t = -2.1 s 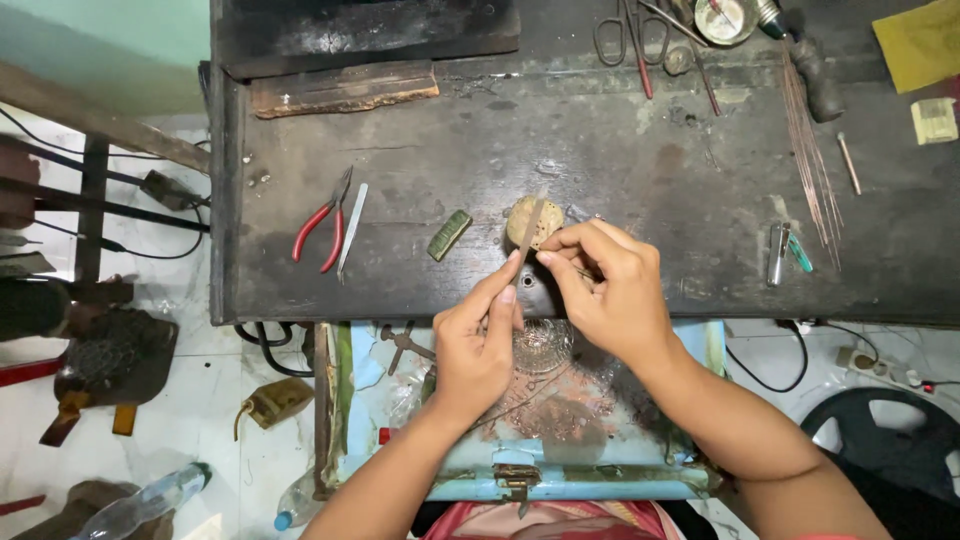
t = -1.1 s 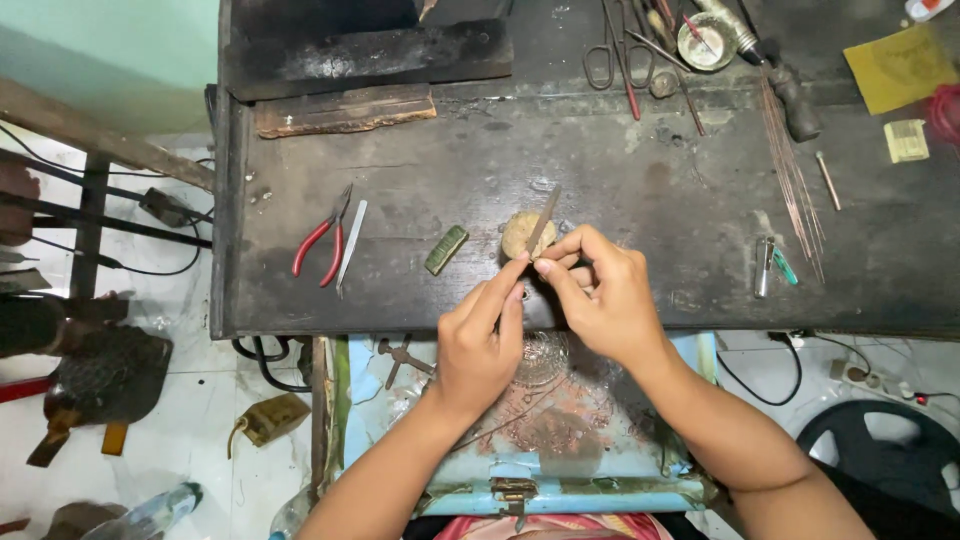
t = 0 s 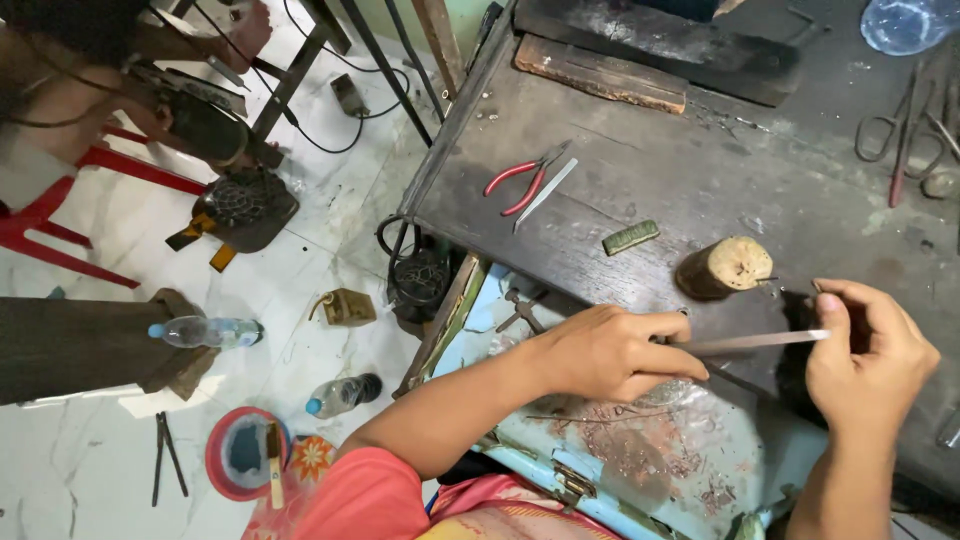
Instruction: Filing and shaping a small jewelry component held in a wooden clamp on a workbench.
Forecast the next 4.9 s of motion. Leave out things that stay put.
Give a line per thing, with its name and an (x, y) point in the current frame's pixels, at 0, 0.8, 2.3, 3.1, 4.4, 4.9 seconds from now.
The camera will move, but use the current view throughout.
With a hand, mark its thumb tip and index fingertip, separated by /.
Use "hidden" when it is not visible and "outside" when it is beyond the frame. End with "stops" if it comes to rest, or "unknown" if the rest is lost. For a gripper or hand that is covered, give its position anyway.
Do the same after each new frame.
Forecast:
flat metal hand file: (742, 343) (759, 373) (729, 277) (720, 265) (706, 305) (740, 287)
tiny metal jewelry piece: (816, 285) (829, 303) hidden hidden hidden hidden
tiny metal jewelry piece: hidden hidden (747, 328) (730, 331) (758, 288) (762, 286)
left hand: (676, 365)/(700, 371) (689, 392)/(700, 394) (718, 333)/(735, 327) (718, 319)/(730, 324) (663, 337)/(680, 307) (685, 321)/(721, 296)
right hand: (834, 299)/(824, 284) (839, 312)/(841, 305) (761, 333)/(757, 331) (736, 341)/(739, 339) (767, 296)/(766, 286) (775, 294)/(766, 289)

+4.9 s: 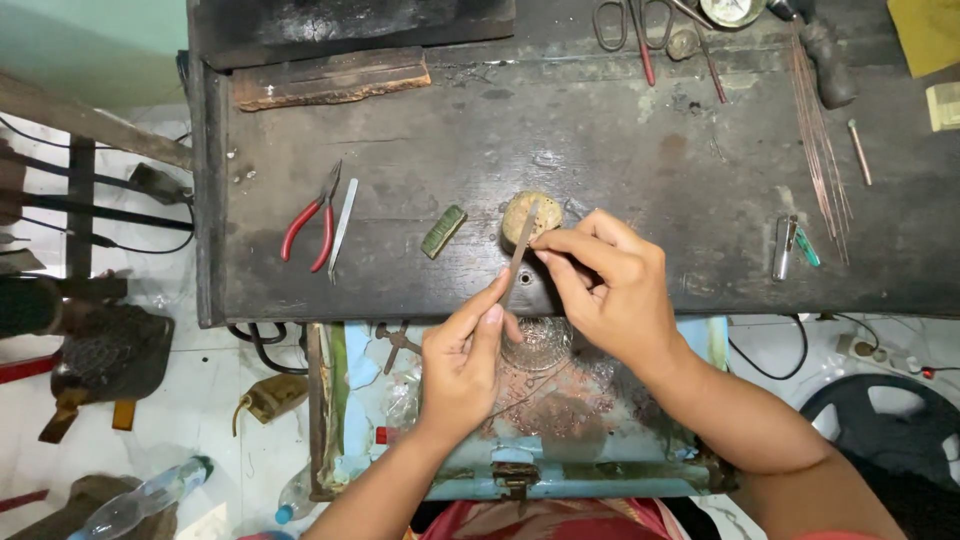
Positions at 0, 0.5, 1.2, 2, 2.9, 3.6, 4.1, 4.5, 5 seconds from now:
flat metal hand file: (521, 252) (523, 237) (522, 243) (519, 254) (530, 221) (500, 229) (524, 263) (547, 292) (500, 255)
tiny metal jewelry piece: (531, 246) (538, 250) (536, 250) (540, 246) (538, 245) (543, 243) (578, 225) (603, 212) hidden
left hand: (493, 308)/(507, 271) (501, 293)/(516, 257) (497, 300)/(511, 264) (494, 317)/(510, 282) (515, 282)/(531, 245) (509, 280)/(512, 243) (520, 322)/(536, 321) (519, 339)/(550, 319) (503, 317)/(514, 292)
right hand: (547, 246)/(534, 247) (545, 254)/(541, 250) (548, 255)/(548, 251) (554, 249)/(554, 258) (554, 243)/(551, 267) (552, 240)/(552, 266) (590, 276)/(576, 288) (617, 216)/(609, 213) (615, 219)/(605, 211)

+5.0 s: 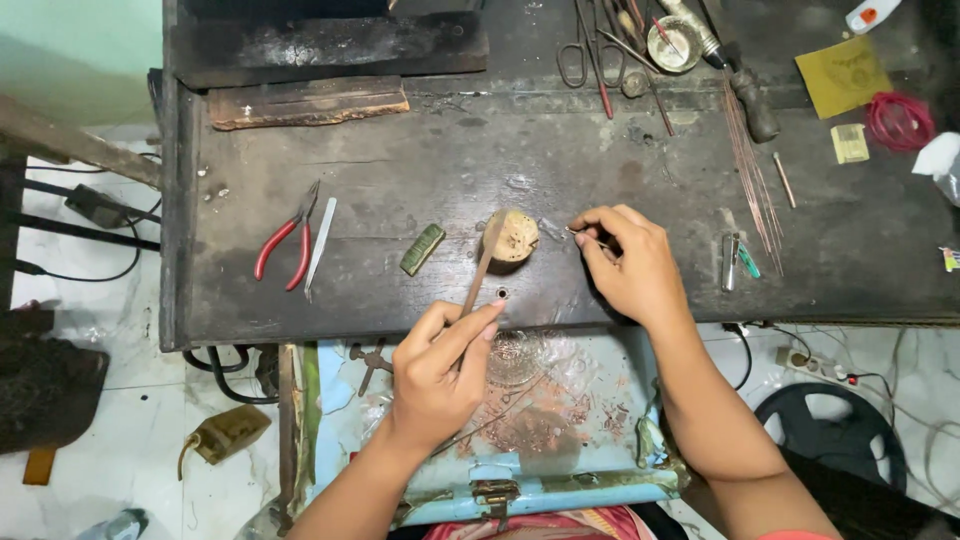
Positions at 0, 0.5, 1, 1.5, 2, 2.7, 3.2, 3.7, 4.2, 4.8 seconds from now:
flat metal hand file: (483, 267) (469, 258) (463, 263) (470, 269) (466, 264) (468, 265) (462, 263) (465, 262) (464, 266) (468, 271)
tiny metal jewelry piece: hidden (524, 303) (502, 323) (499, 323) (499, 320) (498, 318) (495, 319) (497, 320) (494, 324) (496, 328)
left hand: (487, 327)/(498, 302) (498, 327)/(497, 312) (490, 328)/(495, 324) (489, 325)/(498, 325) (487, 321)/(493, 322) (488, 323)/(497, 319) (487, 322)/(491, 321) stops
right hand: (583, 236)/(575, 230) (535, 302)/(528, 298) (515, 319)/(507, 320) (511, 324)/(507, 321) (513, 316)/(501, 318) (509, 315)/(500, 315) (511, 319)/(501, 319) stops

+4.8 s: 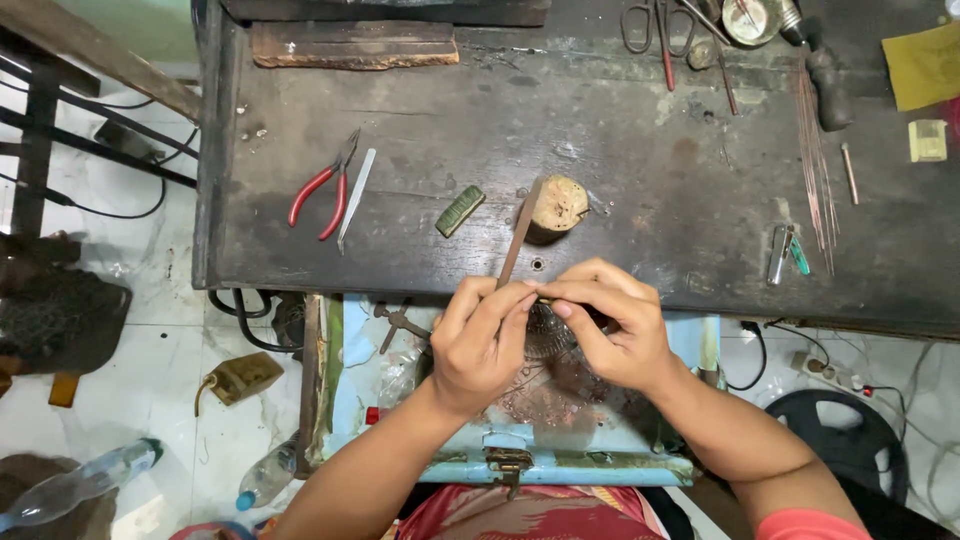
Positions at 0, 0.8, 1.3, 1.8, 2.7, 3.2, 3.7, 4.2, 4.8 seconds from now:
flat metal hand file: (519, 235) (536, 227) (520, 243) (528, 263) (542, 229) (545, 224) (550, 213) (541, 210) (546, 232)
tiny metal jewelry piece: (542, 297) (549, 297) (566, 258) (563, 235) stops
left hand: (523, 290)/(536, 288) (539, 293)/(548, 288) (510, 283)/(501, 234) (505, 308)/(515, 278) (516, 280)/(529, 248) (521, 274)/(537, 241) (524, 260)/(540, 226) (516, 261)/(531, 226) (517, 283)/(539, 255)
right hand: (556, 298)/(539, 290) (560, 297)/(566, 294) (578, 255)/(569, 250) (576, 247)/(566, 229) (577, 236)/(563, 235) (576, 235)/(563, 234) (578, 235)/(565, 233) (576, 236)/(573, 233) (577, 234)/(577, 234)

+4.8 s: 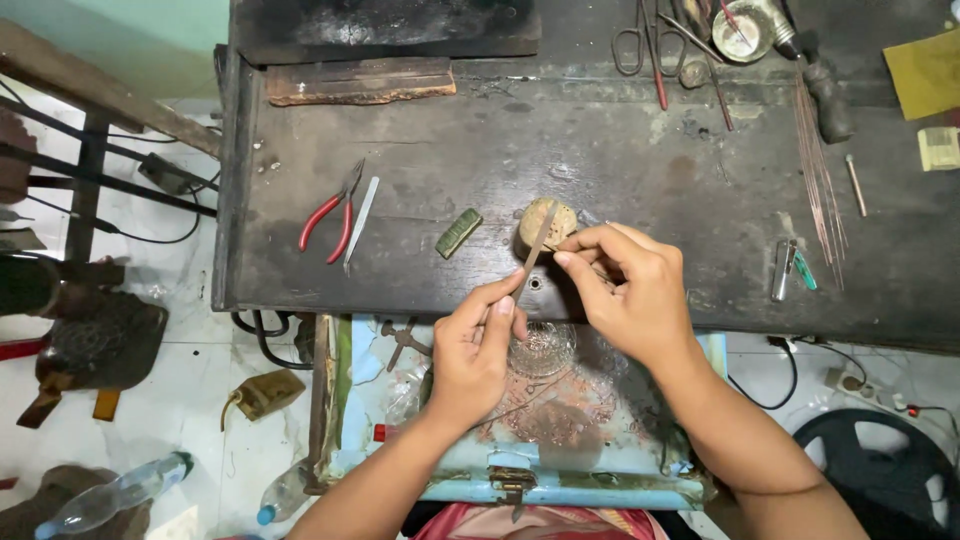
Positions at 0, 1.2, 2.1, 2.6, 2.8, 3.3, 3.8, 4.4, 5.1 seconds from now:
flat metal hand file: (534, 252) (536, 248) (537, 248) (542, 239) (550, 221) (521, 225) (516, 234) stops
tiny metal jewelry piece: (550, 249) (550, 251) (552, 251) (552, 251) (552, 251) (547, 293) (543, 309) stops
left hand: (507, 302)/(528, 274) (507, 302)/(526, 274) (508, 288)/(529, 259) (523, 283)/(543, 254) (527, 270)/(547, 242) (529, 297)/(537, 284) (530, 305)/(536, 297) stops
right hand: (564, 253)/(563, 253) (561, 255)/(550, 252) (565, 254)/(556, 252) (565, 254)/(556, 250) (567, 254)/(556, 250) (563, 296)/(551, 293) (554, 317)/(545, 314) (560, 312)/(547, 313) (560, 304)/(550, 301)

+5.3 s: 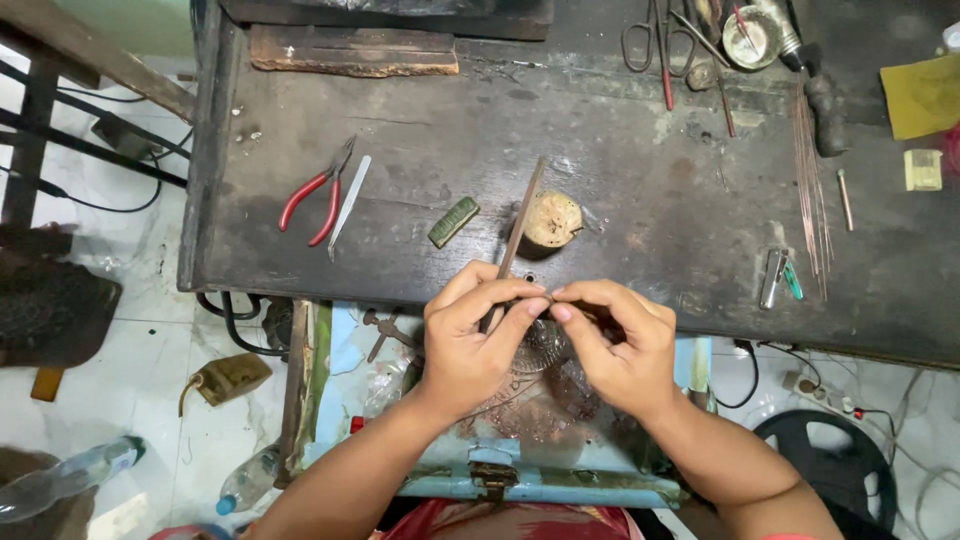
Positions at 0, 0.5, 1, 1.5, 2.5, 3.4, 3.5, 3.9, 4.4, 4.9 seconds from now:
flat metal hand file: (519, 226) (523, 231) (520, 218) (519, 231) (556, 264) (511, 251) (513, 245) (511, 244) (512, 243) (519, 234)
tiny metal jewelry piece: (549, 299) (553, 290) (558, 273) (551, 282) (614, 221) hidden hidden hidden hidden hidden
tiny metal jewelry piece: hidden hidden hidden hidden hidden (589, 278) (561, 303) (546, 312) stops
left hand: (540, 297)/(542, 292) (542, 301)/(547, 294) (508, 280)/(522, 251) (533, 295)/(535, 266) (545, 335)/(566, 321) (538, 313)/(543, 306) (542, 314)/(545, 306) (534, 311)/(540, 310) (534, 305)/(548, 303) (538, 302)/(551, 298)
right hand: (557, 303)/(558, 298) (570, 290)/(564, 287) (571, 274)/(564, 268) (559, 282)/(550, 278) (625, 226)/(620, 216) (602, 275)/(592, 273) (573, 300)/(563, 296) (562, 306)/(550, 307) (562, 308)/(560, 308) (561, 304)/(561, 304)

